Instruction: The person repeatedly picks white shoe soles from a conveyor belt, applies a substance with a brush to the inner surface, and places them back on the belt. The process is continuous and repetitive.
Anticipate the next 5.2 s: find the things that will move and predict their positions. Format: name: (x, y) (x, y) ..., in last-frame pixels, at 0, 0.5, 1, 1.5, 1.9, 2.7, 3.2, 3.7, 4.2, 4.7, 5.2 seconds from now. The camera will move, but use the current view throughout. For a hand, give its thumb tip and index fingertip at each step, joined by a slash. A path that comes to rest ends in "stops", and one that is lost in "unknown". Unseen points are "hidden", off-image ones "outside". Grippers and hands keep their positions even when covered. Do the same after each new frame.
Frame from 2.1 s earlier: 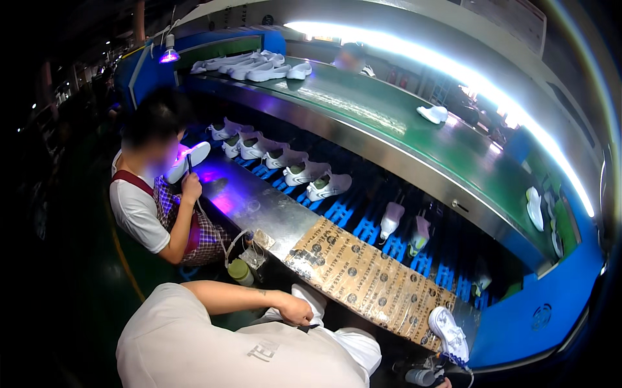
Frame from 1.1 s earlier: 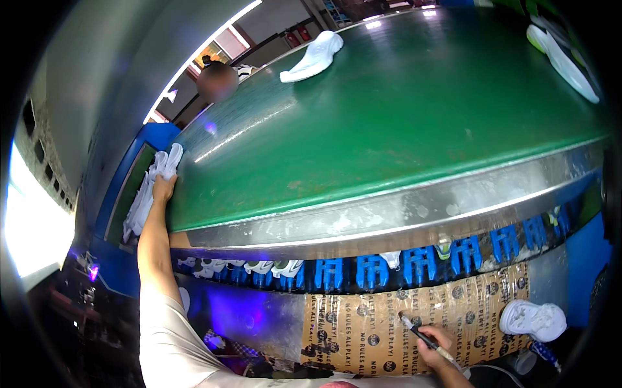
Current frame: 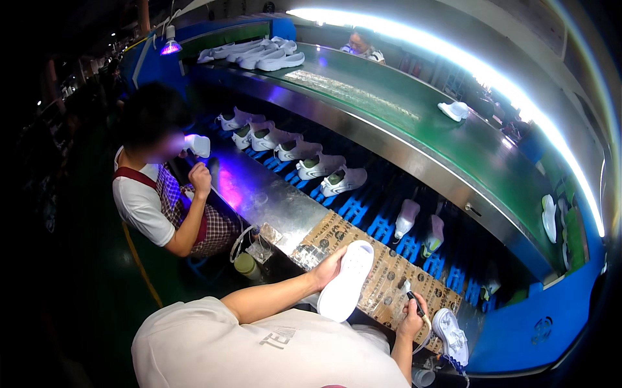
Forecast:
glue brush with hose: (416, 303) (397, 271) (379, 274) (375, 287) (383, 294) (399, 295) (415, 298) (405, 302) (406, 303) (402, 303) (401, 305)
white shoe sole: (346, 281) (363, 272) (360, 271) (362, 250) (374, 244) (363, 264) (352, 253) (342, 248) (513, 157) stops
left hand: (346, 243)/(366, 252) (353, 243)/(378, 256) (351, 239)/(376, 250) (354, 219)/(383, 231) (375, 212)/(397, 228) (401, 255)/(387, 259) (381, 234)/(377, 249) (326, 246)/(346, 256) (498, 173)/(498, 194) (290, 70)/(283, 52) (281, 71)/(266, 66)
right hand: (412, 299)/(414, 293) (391, 273)/(394, 263) (375, 272)/(379, 258) (365, 287)/(366, 274) (365, 298)/(364, 285) (387, 297)/(389, 284) (406, 298)/(409, 286) (401, 300)/(404, 294) (402, 302)/(405, 296) (398, 304)/(403, 297) (396, 305)/(402, 297)

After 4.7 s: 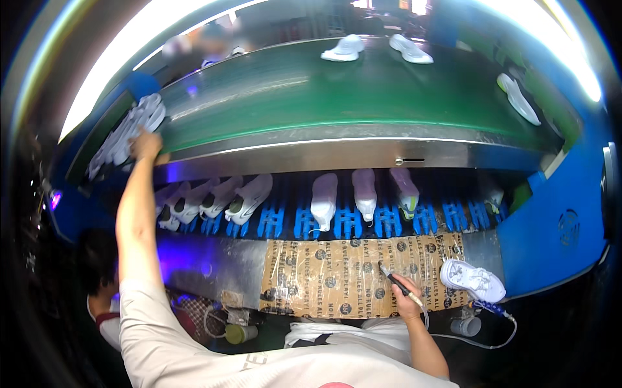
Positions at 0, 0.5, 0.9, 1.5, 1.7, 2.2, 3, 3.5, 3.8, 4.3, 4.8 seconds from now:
glue brush with hose: (398, 283) (398, 285) (400, 279) (360, 287) (342, 294) (340, 304) (352, 318) (374, 310) (385, 302) (450, 270) (402, 280)
white shoe sole: (153, 119) (149, 124) (234, 204) (328, 298) (336, 295) (319, 280) (340, 265) (327, 275) (320, 274) (394, 156) (443, 91)
left hand: (157, 135)/(142, 123) (149, 143)/(136, 148) (179, 196)/(191, 176) (299, 272)/(331, 269) (306, 271)/(336, 266) (287, 255)/(322, 251) (351, 241)/(351, 251) (357, 258)/(347, 258) (351, 258)/(340, 259) (375, 104)/(410, 122) (192, 118)/(181, 108)
right hand: (394, 287)/(395, 277) (392, 289)/(394, 278) (395, 282)/(396, 272) (353, 289)/(350, 278) (338, 293)/(333, 281) (332, 314)/(324, 303) (348, 321)/(334, 312) (365, 314)/(354, 304) (375, 309)/(364, 298) (443, 273)/(445, 258) (395, 282)/(396, 271)

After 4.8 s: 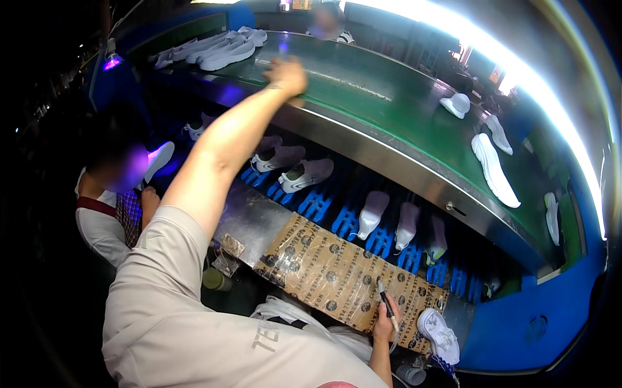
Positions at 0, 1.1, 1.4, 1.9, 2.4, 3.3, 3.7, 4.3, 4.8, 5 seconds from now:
glue brush with hose: (388, 305) (391, 301) (392, 311) (355, 285) (351, 296) (346, 317) (367, 313) (422, 314) (394, 308) (381, 300)
white shoe sole: (227, 56) (304, 220) (311, 294) (331, 288) (328, 269) (340, 277) (330, 273) (340, 264) (480, 153) (480, 153)
left hand: (294, 72)/(288, 57) (278, 181)/(303, 180) (309, 256)/(334, 267) (319, 253)/(346, 265) (317, 233)/(348, 248) (385, 267)/(367, 270) (377, 268)/(361, 265) (377, 230)/(382, 247) (404, 102)/(398, 103) (306, 74)/(295, 65)
right hand: (382, 303)/(386, 295) (385, 300)/(389, 292) (389, 304)/(392, 297) (347, 283)/(351, 271) (334, 300)/(336, 286) (339, 321)/(336, 307) (358, 316)/(358, 302) (412, 313)/(419, 301) (389, 307)/(394, 298) (376, 301)/(380, 293)

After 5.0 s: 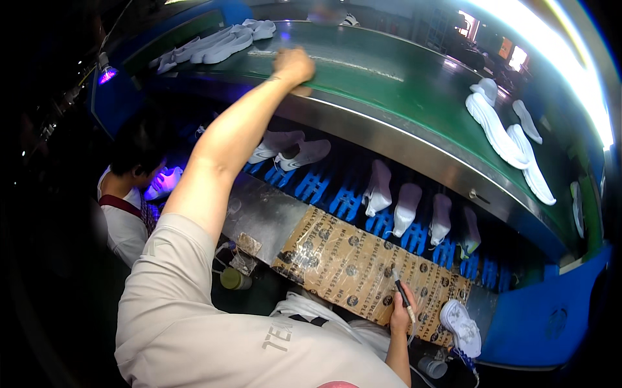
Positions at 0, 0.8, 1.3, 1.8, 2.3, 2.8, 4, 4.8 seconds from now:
glue brush with hose: (402, 293) (393, 293) (402, 296) (366, 287) (358, 303) (365, 305) (427, 309) (396, 291)
white shoe sole: (228, 48) (271, 53) (332, 289) (350, 283) (343, 255) (369, 246) (350, 235) (490, 130)
left hand: (310, 62)/(298, 55) (244, 64)/(229, 60) (328, 245)/(355, 255) (338, 246)/(367, 257) (329, 218)/(366, 231) (386, 216)/(388, 234) (397, 212)/(391, 224) (264, 57)/(245, 49)
right hand: (397, 295)/(401, 286) (386, 292)/(391, 281) (396, 294)/(398, 286) (362, 285)/(364, 275) (343, 309)/(343, 295) (354, 308)/(352, 294) (413, 310)/(419, 294) (389, 292)/(393, 283)

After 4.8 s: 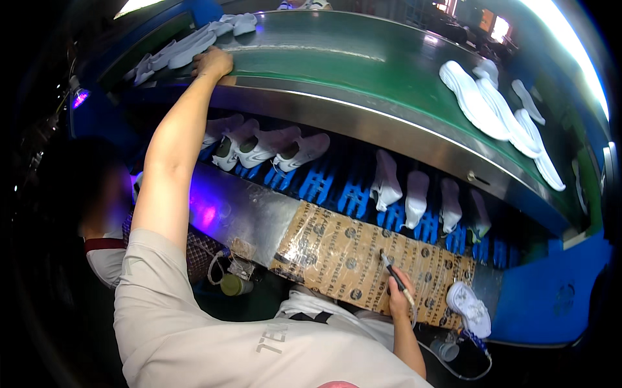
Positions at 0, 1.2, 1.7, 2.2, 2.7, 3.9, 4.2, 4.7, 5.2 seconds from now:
glue brush with hose: (398, 278) (398, 275) (404, 280) (368, 276) (352, 306) (381, 297) (391, 298) (404, 296) (424, 295)
white shoe sole: (192, 50) (310, 123) (337, 282) (347, 275) (339, 254) (346, 254) (335, 252) (340, 255) (477, 112)
left hand: (232, 55)/(212, 50) (251, 157)/(275, 148) (319, 251)/(349, 257) (329, 243)/(360, 246) (318, 219)/(357, 226) (381, 241)/(368, 237) (370, 238)/(356, 235) (368, 235)/(360, 240) (392, 58)/(383, 51)
right hand: (391, 279)/(393, 270) (393, 275)/(395, 266) (398, 281)/(398, 271) (358, 276)/(358, 262) (344, 303)/(338, 292) (368, 301)/(362, 289) (382, 300)/(375, 288) (394, 298)/(394, 286) (416, 295)/(426, 282)

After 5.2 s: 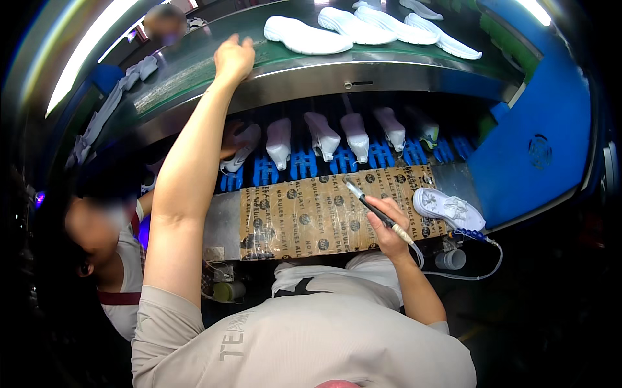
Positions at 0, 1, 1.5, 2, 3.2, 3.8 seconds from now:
glue brush with hose: (377, 211) (361, 224) (355, 214) (364, 209) (316, 225) (318, 240)
white shoe sole: (148, 67) (152, 64) (153, 65) (203, 118) (283, 220) (268, 191)
left hand: (252, 35)/(247, 33) (148, 79)/(146, 68) (169, 75)/(152, 77) (158, 153)/(165, 133) (257, 196)/(292, 188) (252, 156)/(293, 158)
right hand: (369, 215)/(370, 198) (354, 227)/(353, 213) (350, 215)/(348, 202) (355, 211)/(354, 201) (304, 233)/(295, 221) (310, 252)/(298, 242)

